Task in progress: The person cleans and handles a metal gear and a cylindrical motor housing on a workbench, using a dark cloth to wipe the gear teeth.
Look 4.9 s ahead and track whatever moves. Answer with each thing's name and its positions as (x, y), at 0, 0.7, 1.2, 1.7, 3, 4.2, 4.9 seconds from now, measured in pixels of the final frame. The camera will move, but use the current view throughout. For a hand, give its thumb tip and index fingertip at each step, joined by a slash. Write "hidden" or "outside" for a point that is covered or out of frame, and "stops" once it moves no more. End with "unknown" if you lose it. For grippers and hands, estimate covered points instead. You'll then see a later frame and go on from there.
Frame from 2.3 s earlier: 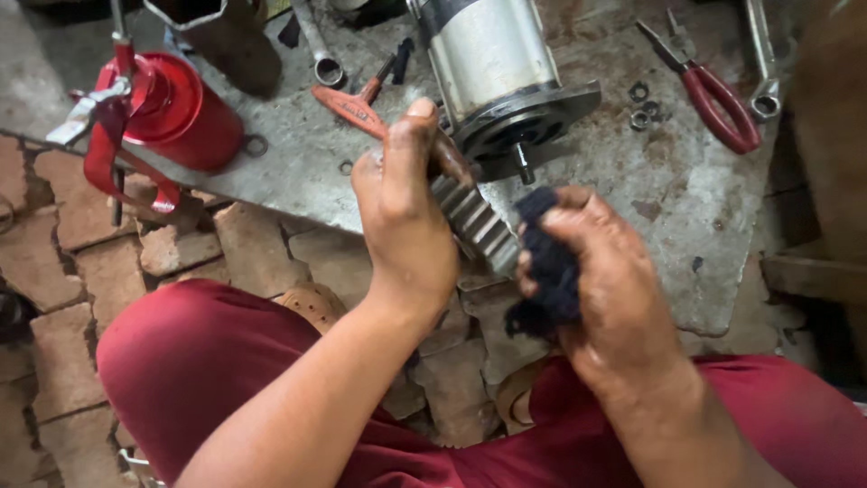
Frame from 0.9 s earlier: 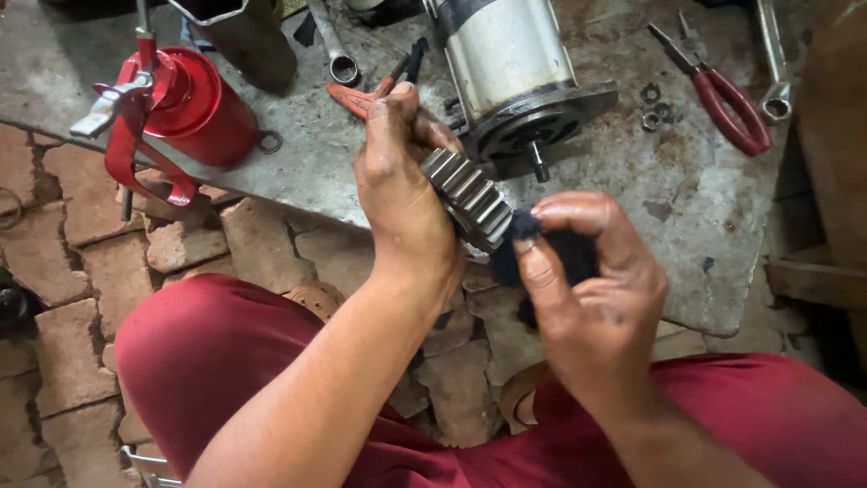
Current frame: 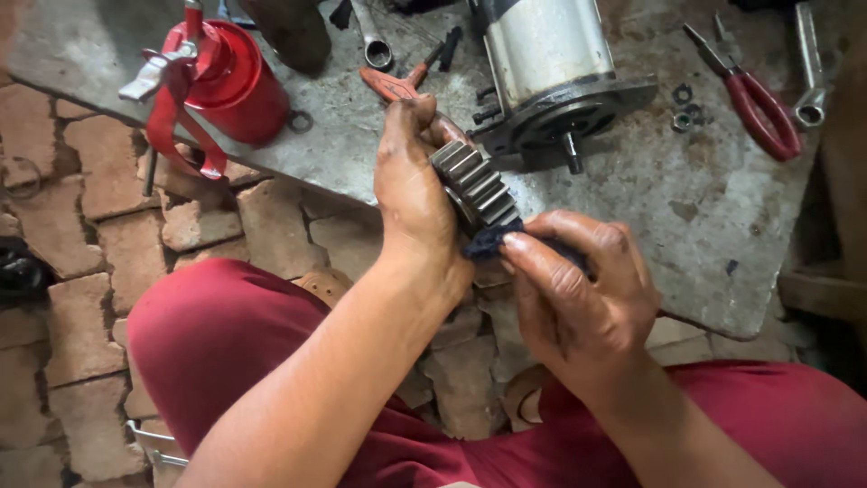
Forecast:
metal gear: (475, 188) (479, 187) (483, 202) (471, 186) (461, 179) (481, 177) (497, 168)
dark cloth: (508, 241) (531, 275) (532, 294) (555, 251) (551, 243) (550, 239) (532, 221)
left hand: (416, 100)/(439, 130) (409, 96)/(435, 114) (410, 91)/(447, 114) (407, 102)/(426, 125) (412, 108)/(427, 116) (437, 110)/(471, 120) (474, 93)/(508, 108)
right hand: (522, 257)/(514, 240) (509, 259)/(526, 238) (523, 260)/(523, 212) (550, 218)/(568, 201) (550, 205)/(563, 203) (510, 224)/(522, 215) (526, 210)/(538, 192)

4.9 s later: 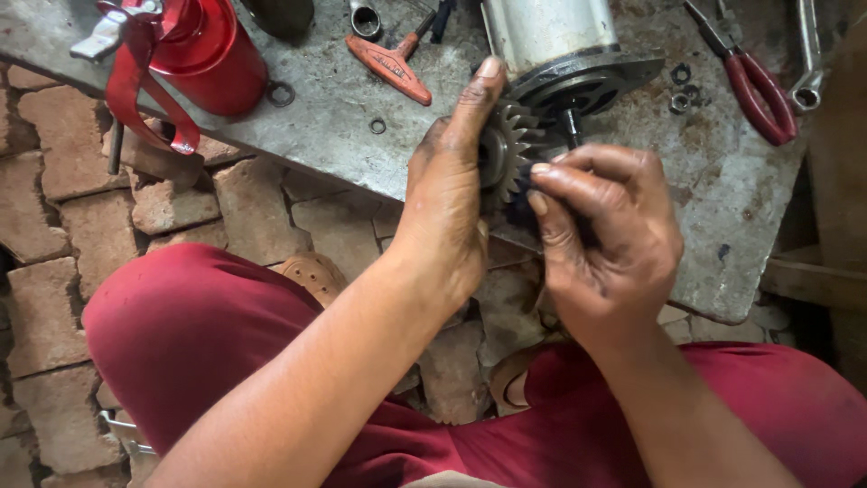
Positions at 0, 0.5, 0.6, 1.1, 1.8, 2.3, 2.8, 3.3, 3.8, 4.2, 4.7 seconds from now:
dark cloth: (542, 210) (537, 220) (523, 220) (540, 222) (532, 229) (534, 221) (512, 219) (513, 222) (521, 224) (514, 198) (518, 227)
left hand: (486, 69)/(517, 91) (497, 77)/(522, 98) (506, 75)/(524, 103) (491, 59)/(529, 82) (486, 78)/(519, 95) (475, 79)/(509, 90) (473, 71)/(495, 98) (484, 77)/(508, 99) (459, 83)/(506, 118) (464, 87)/(518, 116) (454, 94)/(509, 121)
right hand: (535, 198)/(550, 179) (518, 214)/(536, 188) (524, 206)/(537, 186) (537, 210)/(557, 202) (530, 203)/(544, 194) (530, 201)/(546, 193) (523, 201)/(536, 192) (508, 207)/(524, 199) (528, 200)/(542, 191) (502, 207)/(510, 198) (521, 203)/(537, 199)

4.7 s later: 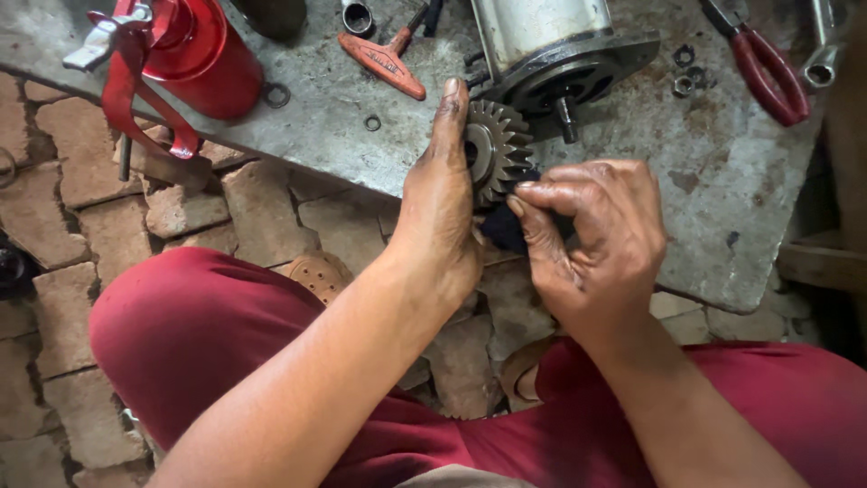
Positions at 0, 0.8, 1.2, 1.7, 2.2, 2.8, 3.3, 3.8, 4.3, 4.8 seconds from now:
metal gear: (493, 152) (488, 143) (486, 125) (500, 135) (487, 134) (491, 130) (522, 128) (528, 130) (501, 168) (488, 176)
dark cloth: (512, 224) (496, 202) (525, 207) (525, 223) (519, 216) (516, 220) (551, 204) (552, 220) (530, 206) (536, 190)
left hand: (446, 91)/(504, 116) (439, 83)/(492, 98) (426, 70)/(487, 84) (445, 86)/(491, 91) (429, 89)/(468, 92) (429, 80)/(487, 80) (478, 103)/(493, 127) (492, 114)/(504, 130) (471, 130)/(512, 135) (454, 121)/(513, 117)
right hand: (515, 199)/(530, 195) (495, 203)/(501, 194) (532, 183)/(543, 178) (500, 202)/(512, 194) (528, 201)/(541, 194) (528, 193)/(542, 196) (547, 177)/(569, 172) (578, 195)/(588, 186) (504, 226)/(539, 169) (522, 181)/(557, 163)

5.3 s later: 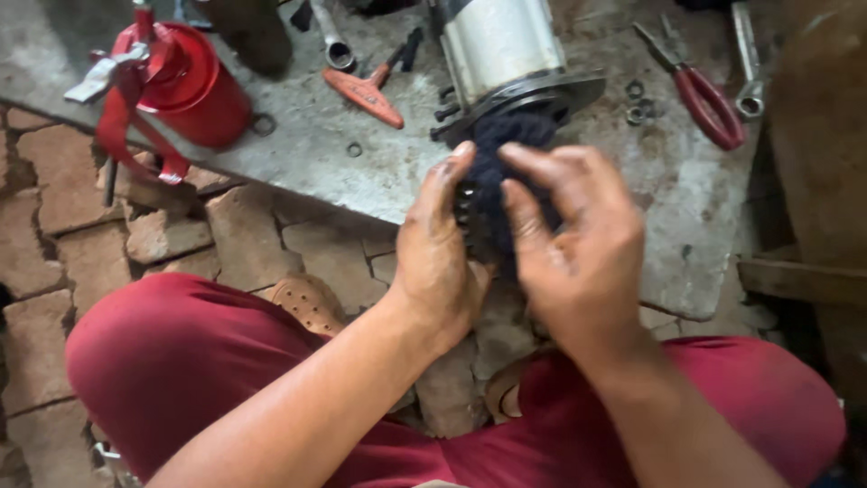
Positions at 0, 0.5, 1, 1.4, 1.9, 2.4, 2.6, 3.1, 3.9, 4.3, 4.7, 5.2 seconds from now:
metal gear: (469, 210) (485, 175) (482, 202) (474, 186) (462, 198) (475, 171) (487, 184) (477, 203) (484, 215) (439, 160) (425, 164) (422, 167)
dark cloth: (507, 176) (481, 220) (519, 197) (480, 235) (501, 178) (463, 226) (459, 217) (504, 227) (502, 232) (555, 165) (531, 150) (600, 159)
left hand: (451, 148)/(500, 146) (453, 138)/(506, 149) (456, 163)/(492, 163) (435, 136)/(492, 146) (432, 146)/(476, 148) (433, 137)/(485, 143) (442, 145)/(492, 151) (455, 144)/(500, 151) (488, 171)/(515, 180) (421, 117)/(457, 125) (407, 120)/(442, 127) (401, 122)/(439, 129)
right hand: (506, 195)/(516, 160) (482, 252)/(492, 234) (530, 178)/(530, 151) (492, 248)/(503, 237) (516, 188)/(525, 178) (468, 241)/(476, 218) (472, 241)/(466, 208) (511, 252)/(509, 216) (510, 278)/(493, 234) (569, 183)/(570, 155) (522, 136)/(537, 140) (604, 147)/(604, 153)

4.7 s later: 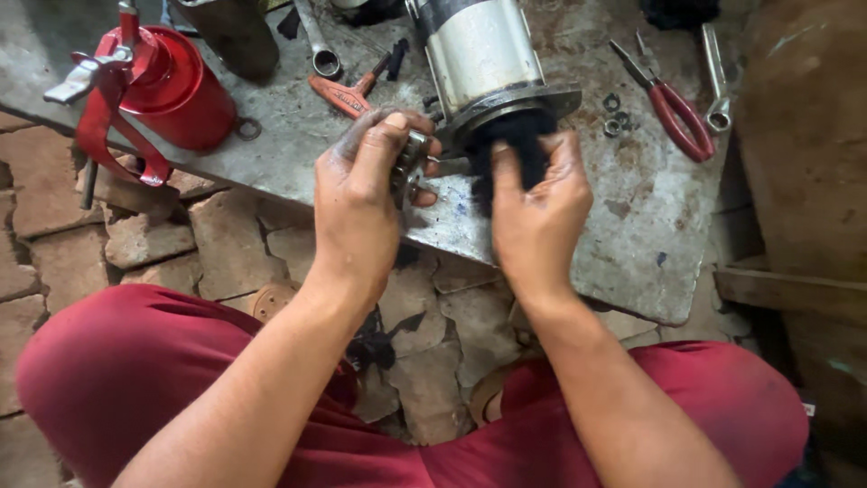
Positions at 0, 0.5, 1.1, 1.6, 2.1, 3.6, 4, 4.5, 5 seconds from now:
metal gear: (409, 163) (406, 166) (405, 171) (413, 179) (403, 178) (362, 181) (356, 185) (352, 183) (346, 179)
dark cloth: (512, 152) (578, 162) (506, 170) (504, 153) (611, 122) (454, 74) (441, 46) (460, 112) (462, 4)
left hand: (391, 118)/(426, 127) (385, 120)/(423, 129) (386, 122)/(421, 132) (396, 134)/(433, 144) (371, 120)/(416, 129) (319, 128)/(358, 116) (312, 136)/(360, 137) (302, 131)/(353, 131) (296, 125)/(347, 124)
right hand: (503, 138)/(518, 142) (581, 151)/(581, 156) (518, 164)/(531, 182) (513, 136)/(526, 142) (626, 112)/(633, 101) (485, 97)/(476, 81) (462, 81)/(452, 87) (481, 85)/(471, 124) (476, 53)/(455, 5)

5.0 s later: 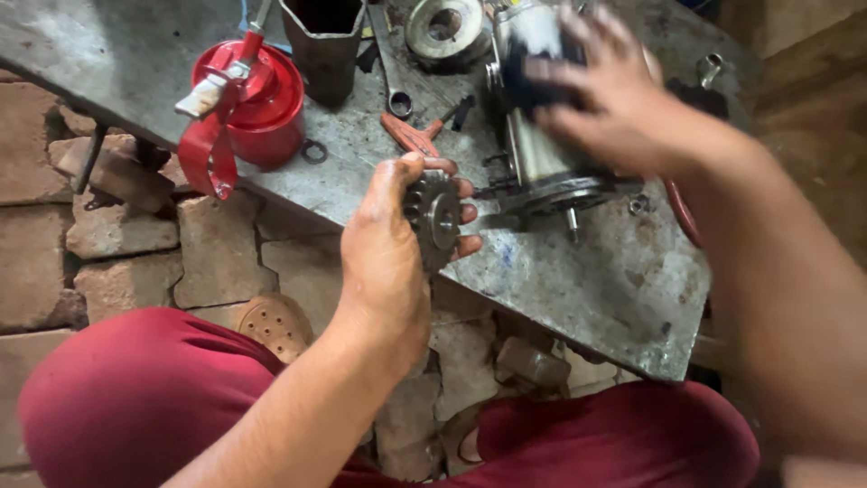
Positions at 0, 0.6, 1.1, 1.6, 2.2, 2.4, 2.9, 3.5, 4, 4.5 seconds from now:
metal gear: (435, 220) (451, 219) (460, 229) (463, 229) (465, 224) (462, 225) (462, 222) (468, 228) (491, 235) (477, 212)
dark cloth: (539, 77) (576, 11) (565, 12) (555, 76) (591, 165) (530, 188) (623, 150) (612, 142) (680, 178) (509, 233)
left hand: (403, 160)/(443, 167) (419, 164)/(461, 172) (432, 172)/(472, 181) (437, 172)/(477, 181) (439, 166)/(477, 176) (432, 168)/(471, 177) (438, 164)/(473, 174) (449, 172)/(479, 183) (469, 170)/(518, 185) (462, 175)/(507, 187)
right hand: (546, 122)/(529, 76) (568, 55)/(579, 18) (557, 38)/(572, 1) (557, 83)/(584, 73) (619, 181)/(593, 158) (587, 199)/(543, 184) (658, 176)/(633, 154) (644, 166)/(631, 142) (714, 207)/(707, 191) (520, 291)/(492, 252)

